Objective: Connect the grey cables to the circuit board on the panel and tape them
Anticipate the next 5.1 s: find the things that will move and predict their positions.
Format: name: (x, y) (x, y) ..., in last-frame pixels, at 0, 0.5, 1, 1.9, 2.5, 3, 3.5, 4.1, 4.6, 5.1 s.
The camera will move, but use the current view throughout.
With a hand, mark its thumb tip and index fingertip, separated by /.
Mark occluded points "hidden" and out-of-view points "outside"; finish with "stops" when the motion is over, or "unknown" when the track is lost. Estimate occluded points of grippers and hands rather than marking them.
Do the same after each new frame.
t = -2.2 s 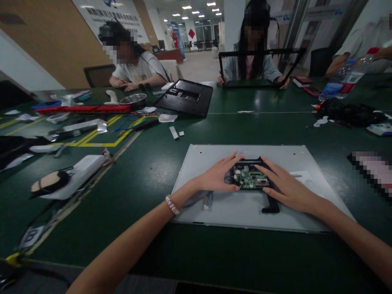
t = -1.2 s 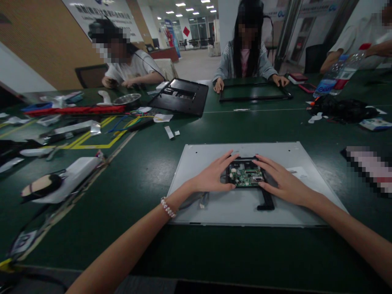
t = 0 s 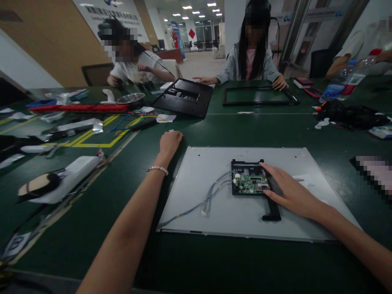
long white tape strip: (172, 131) (172, 131) (190, 140) (285, 191) (250, 157) (228, 163) (226, 162) stops
small white tape piece: (182, 135) (181, 134) (182, 125) (284, 185) (283, 181) (284, 169) (261, 158) (256, 160) stops
left hand: (182, 136)/(181, 136) (178, 136)/(180, 137) (179, 128)/(183, 127) (264, 184)/(271, 179) (236, 166)/(244, 160) (223, 171)/(232, 167) (223, 169)/(231, 168) (227, 167)/(233, 168) (227, 166)/(233, 167) (225, 165)/(233, 163)
right hand: (268, 193)/(261, 165) (268, 192)/(261, 164) (269, 192)/(261, 165) (282, 182)/(277, 181) (286, 178)/(280, 176) (288, 170)/(282, 167) (263, 159)/(257, 158) (261, 163)/(255, 162) (261, 163)/(254, 164) (264, 164)/(254, 165)

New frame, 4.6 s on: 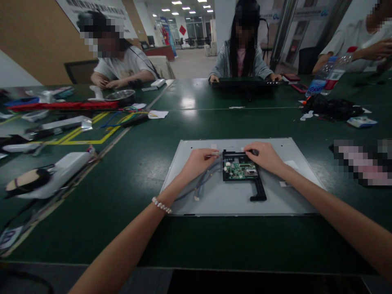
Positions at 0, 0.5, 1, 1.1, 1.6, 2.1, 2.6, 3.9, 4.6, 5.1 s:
long white tape strip: (214, 147) (213, 147) (217, 153) (218, 154) (222, 161) (215, 166) (208, 178) (210, 175) (213, 175) (208, 170)
left hand: (216, 156)/(222, 157) (215, 155)/(222, 154) (213, 151)/(218, 148) (214, 151)/(218, 148) (218, 165)/(222, 162) (208, 167)/(212, 166) (202, 169)/(206, 169) (202, 168)/(206, 166) (209, 175)/(210, 175) (210, 176)/(213, 172)
right hand: (249, 153)/(242, 154) (251, 154)/(242, 155) (253, 151)/(244, 148) (253, 148)/(245, 144) (229, 165)/(221, 158) (225, 171)/(220, 171) (218, 184)/(216, 186) (220, 186)/(216, 188) (217, 185)/(215, 186) (212, 204)/(209, 185)

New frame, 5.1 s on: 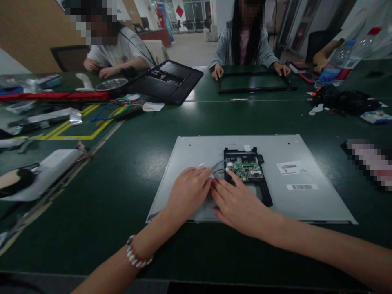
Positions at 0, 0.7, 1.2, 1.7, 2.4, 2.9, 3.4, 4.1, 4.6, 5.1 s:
long white tape strip: (208, 171) (212, 178) (211, 178) (211, 179) (211, 179) (208, 177) stops
left hand: (210, 178)/(213, 173) (210, 178)/(211, 164) (212, 180)/(212, 163) (212, 180)/(213, 164) (212, 180)/(215, 166) (205, 170)/(209, 158) (191, 161)/(194, 149) (190, 207)/(190, 187) (196, 208)/(192, 189) (195, 206)/(184, 187)
right hand: (212, 210)/(209, 188) (206, 237)/(210, 198) (206, 236)/(209, 200) (206, 236)/(209, 202) (208, 237)/(205, 209) (209, 235)/(204, 210) (274, 185)/(267, 171) (310, 181)/(308, 166) (311, 181)/(308, 167) (309, 185)/(305, 169)

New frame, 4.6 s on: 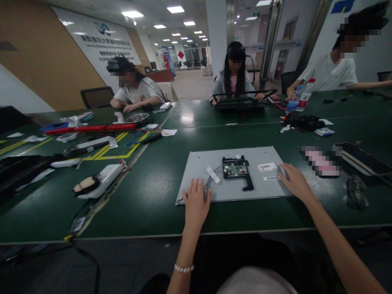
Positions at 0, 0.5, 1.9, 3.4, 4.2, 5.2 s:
large grey display panel: (235, 172) (235, 172) (232, 171) (183, 171) (186, 168) (186, 168)
green circuit board in black bracket: (235, 169) (235, 169) (235, 169) (235, 169) (235, 169) (179, 156)
left hand: (207, 191)/(204, 181) (205, 192)/(198, 182) (202, 191)/(197, 180) (201, 195)/(197, 184) (200, 189)/(200, 178) (185, 159)/(183, 154)
right hand: (280, 175)/(279, 167) (279, 177)/(277, 168) (272, 184)/(266, 171) (207, 180)/(204, 171) (208, 179)/(204, 171) unknown

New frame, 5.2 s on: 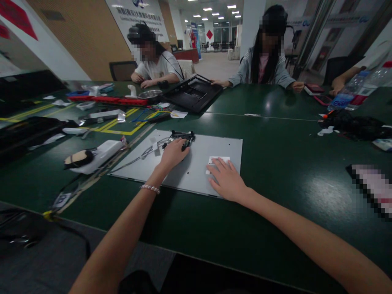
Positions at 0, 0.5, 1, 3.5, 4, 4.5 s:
large grey display panel: (185, 159) (185, 159) (185, 159) (187, 162) (192, 165) (196, 167)
long white tape strip: (155, 146) (155, 146) (152, 143) (180, 126) stops
left hand: (188, 148)/(187, 141) (178, 143)/(178, 137) (159, 151)/(158, 143) (159, 129)/(154, 130) unknown

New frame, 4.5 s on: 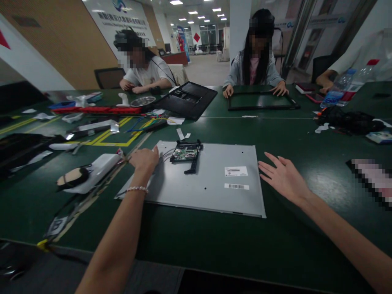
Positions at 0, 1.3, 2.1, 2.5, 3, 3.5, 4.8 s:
large grey display panel: (199, 173) (237, 183) (248, 182) stops
green circuit board in black bracket: (186, 153) (186, 153) (186, 153) (186, 153) (186, 153) (186, 153) (237, 162)
left hand: (157, 147)/(146, 156) (187, 153)/(179, 158) (193, 157)/(192, 161) (195, 157)/(193, 162) (194, 158)/(194, 162) (204, 152)/(199, 154) (225, 173)/(226, 153)
right hand: (278, 159)/(266, 151) (291, 156)/(294, 145) (289, 165)/(286, 155) stops

